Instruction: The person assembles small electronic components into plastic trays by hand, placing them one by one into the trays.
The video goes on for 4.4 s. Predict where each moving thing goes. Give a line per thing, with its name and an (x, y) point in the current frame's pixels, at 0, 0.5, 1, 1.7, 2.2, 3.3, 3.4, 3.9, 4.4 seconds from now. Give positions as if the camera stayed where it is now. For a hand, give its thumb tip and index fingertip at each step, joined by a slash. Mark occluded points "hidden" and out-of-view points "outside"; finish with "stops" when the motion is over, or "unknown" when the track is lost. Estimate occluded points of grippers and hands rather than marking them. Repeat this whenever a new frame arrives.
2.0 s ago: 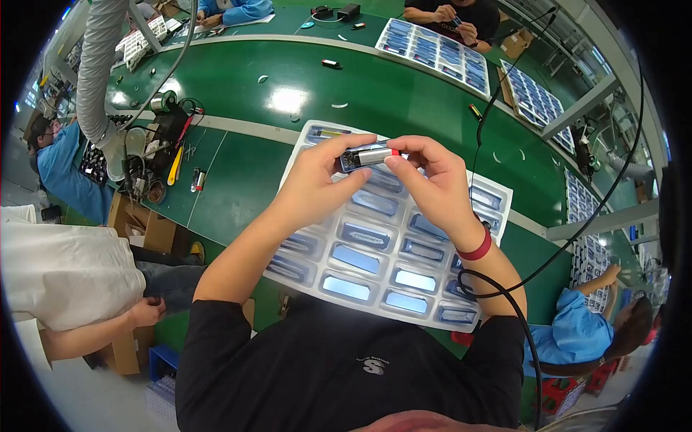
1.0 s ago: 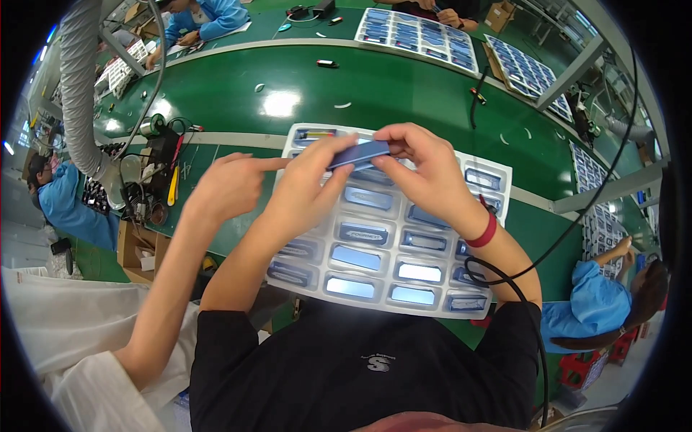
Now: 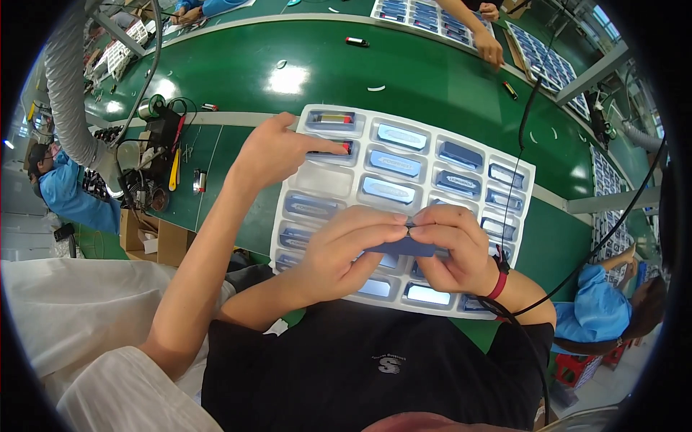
blue device shell: (400, 245) (398, 234) (365, 193) (322, 181) stops
blue device shell: (313, 206) (313, 206) (313, 206) (313, 206) (313, 206) hidden hidden (314, 205) (333, 185)
yellow battery module with red tip: (210, 107) (210, 107) (210, 107) (210, 107) (210, 107) (378, 180) (369, 180) (381, 168) (383, 182)
left hand: (376, 245)/(401, 228) (368, 239)/(397, 216) (340, 200)/(355, 176) (283, 158)/(285, 149) (265, 137)/(260, 126) (359, 190)/(376, 177) (357, 195)/(369, 178) (301, 224)/(302, 208) (334, 199)/(333, 169)
right hand: (422, 248)/(414, 230) (425, 243)/(413, 219) (410, 219)/(405, 192) (532, 187)/(530, 186) (520, 216)/(516, 212) (416, 176)/(402, 148) (397, 185)/(382, 165) (410, 172)/(398, 154) (413, 185)/(407, 165)

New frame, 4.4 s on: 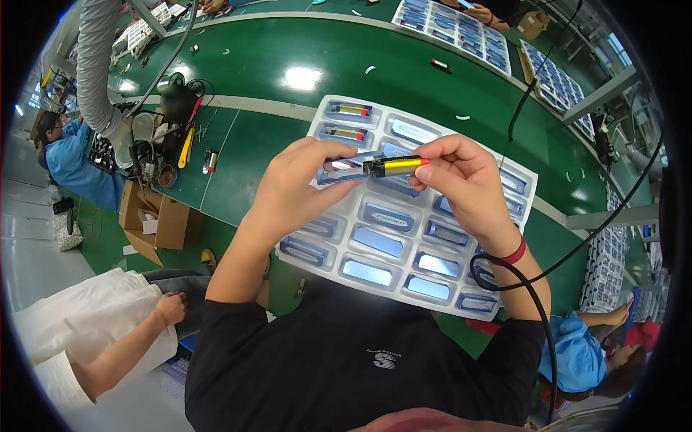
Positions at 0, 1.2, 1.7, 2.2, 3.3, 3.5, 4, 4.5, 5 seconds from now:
blue device shell: (346, 170) (377, 141) (373, 131) (384, 149) (318, 190) stops
yellow battery module with red tip: (396, 165) (384, 147) (378, 136) hidden (322, 189) stops
blue device shell: (320, 226) (320, 226) (320, 226) (320, 226) (320, 226) (320, 226) (320, 226) (320, 226) (315, 200)
yellow battery module with red tip: hidden hidden hidden hidden (224, 85) (224, 85) (243, 75) (359, 196) (406, 197)
left hand: (347, 181)/(350, 152) (382, 158)/(386, 126) (366, 146)/(375, 121) (368, 160)/(376, 134) (312, 194)/(321, 180) (286, 121)/(288, 111) (244, 78)/(241, 68) (358, 206)/(368, 147) (301, 223)/(298, 204)
right hand: (424, 172)/(419, 153) (408, 150)/(403, 136) (422, 149)/(436, 111) (408, 161)/(403, 131) (435, 171)/(435, 164) (469, 178)/(470, 174) (471, 180)/(473, 178) (387, 205)/(376, 188) (429, 193)/(421, 179)

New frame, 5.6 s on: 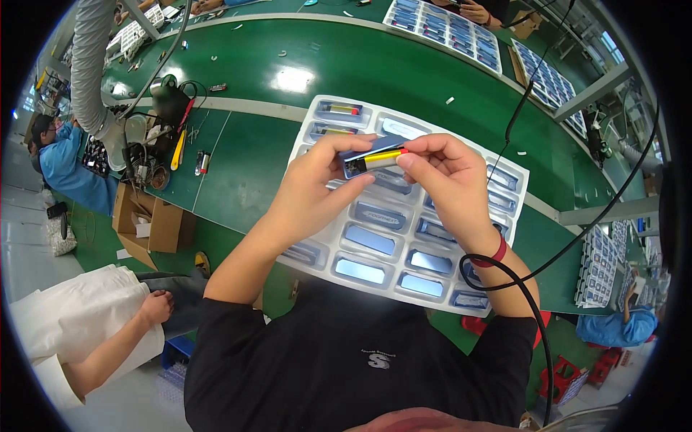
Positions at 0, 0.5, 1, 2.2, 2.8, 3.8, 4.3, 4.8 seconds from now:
blue device shell: (371, 152) (371, 144) (368, 150) (307, 225) (313, 229) (414, 198) (426, 211) (435, 209)
yellow battery module with red tip: (377, 159) (375, 151) hidden (306, 222) (312, 223) (426, 196) (427, 213) (438, 204)
left hand: (370, 179)/(368, 145) (365, 162)/(374, 136) (359, 163)/(367, 136) (297, 225)/(306, 212) (303, 231)/(307, 224) (403, 202)/(421, 181) (419, 206)/(426, 197) (425, 200)/(429, 192)
right hand: (405, 163)/(403, 147) (398, 158)/(398, 142) (397, 160)/(394, 133) (416, 166)/(415, 163) (439, 173)/(438, 171) (424, 199)/(416, 143) (424, 221)/(425, 153) (432, 216)/(435, 148)

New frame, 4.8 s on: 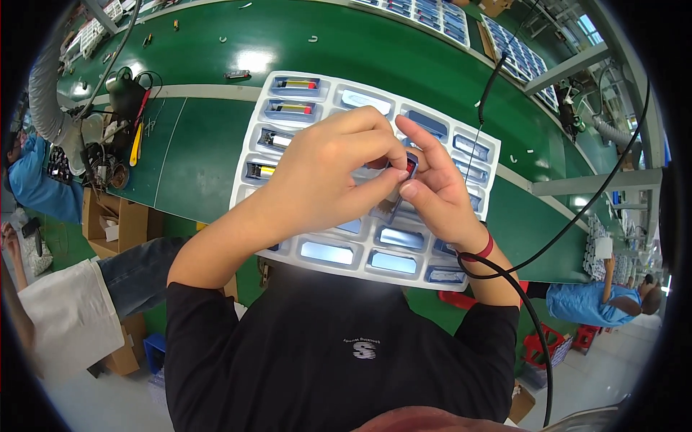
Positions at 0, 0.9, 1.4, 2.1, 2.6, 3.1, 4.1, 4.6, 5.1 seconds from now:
blue device shell: (401, 181) (400, 220) (380, 200) (270, 208) (266, 213) stops
yellow battery module with red tip: (403, 176) (388, 188) (379, 194) (272, 206) (267, 211) stops
blue device shell: (263, 240) (263, 240) (263, 240) (263, 240) (263, 240) (257, 238) (346, 128) stops
silver battery module with red tip: (238, 75) (238, 75) (238, 75) (238, 75) (238, 75) (252, 72) (457, 129) (383, 117) (388, 118)
left hand: (389, 172)/(393, 164) (384, 199)/(383, 192) (372, 198)/(374, 165) (250, 219)/(262, 203) (248, 229)/(258, 214) (241, 245)/(240, 238) (343, 151)/(353, 111) stops
right hand: (398, 189)/(398, 116) (400, 220)/(395, 147) (384, 205)/(375, 144) (387, 157)/(380, 135) (304, 75)/(296, 71) (308, 83)/(306, 79) (398, 142)/(390, 122) (385, 126)/(383, 112) (381, 135)/(383, 120)

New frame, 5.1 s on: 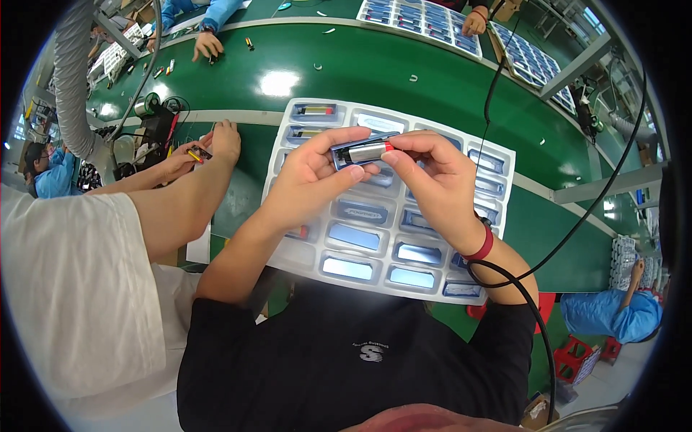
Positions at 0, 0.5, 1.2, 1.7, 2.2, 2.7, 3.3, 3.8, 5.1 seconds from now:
blue device shell: (360, 151) (360, 155) (289, 180) (283, 184) (144, 199) (92, 232) (82, 229) (78, 224) (328, 126)
silver battery module with red tip: (365, 152) (366, 148) (334, 149) (178, 209) (131, 175) (79, 227) (66, 229) (25, 241) (530, 76)
left hand: (359, 171)/(366, 131) (356, 174)/(367, 133) (322, 174)/(319, 159) (335, 174)/(311, 150) (121, 180)/(125, 166) (67, 227)/(67, 213) (49, 244)/(45, 211) (47, 246)/(41, 223) (364, 121)/(374, 112)
right hand: (391, 156)/(392, 142) (389, 168)/(393, 150) (421, 150)/(408, 126) (402, 163)/(405, 144) (383, 176)/(372, 165) (529, 188)/(528, 183) (481, 188)/(485, 185) (478, 194)/(481, 192) (398, 133)/(396, 85)

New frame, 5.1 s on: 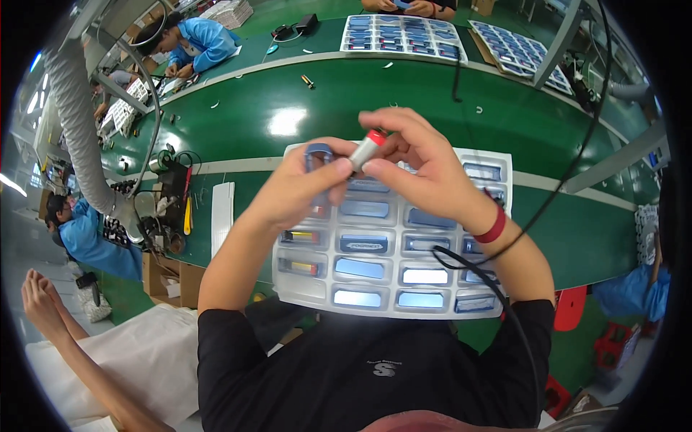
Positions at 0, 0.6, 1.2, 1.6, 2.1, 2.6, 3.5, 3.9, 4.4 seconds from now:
white plastic compartment tray: (394, 227) (394, 227) (394, 227) (394, 227) (394, 227) (394, 227) (412, 229) (392, 240) (390, 222)
blue device shell: (318, 173) (348, 168) (367, 166) (369, 161) (366, 164) (373, 188) (302, 295) stops
silver battery module with red tip: (365, 151) (401, 151) (374, 172) (376, 168) hidden hidden hidden hidden hidden
left hand: (347, 164)/(359, 151) (347, 156)/(353, 153) (340, 184)/(374, 148) (357, 181)/(376, 146) (358, 176)/(369, 149) (353, 202)/(368, 169) (298, 296)/(300, 285) (244, 218)/(249, 220) (275, 167)/(279, 169)
right hand: (380, 169)/(369, 124) (428, 148)/(416, 129) (394, 171)/(396, 156) (391, 170)/(393, 156) (387, 170)/(386, 141) (406, 189)/(392, 169) (522, 155)/(520, 146) (501, 183)/(502, 179) (502, 188)/(500, 183)

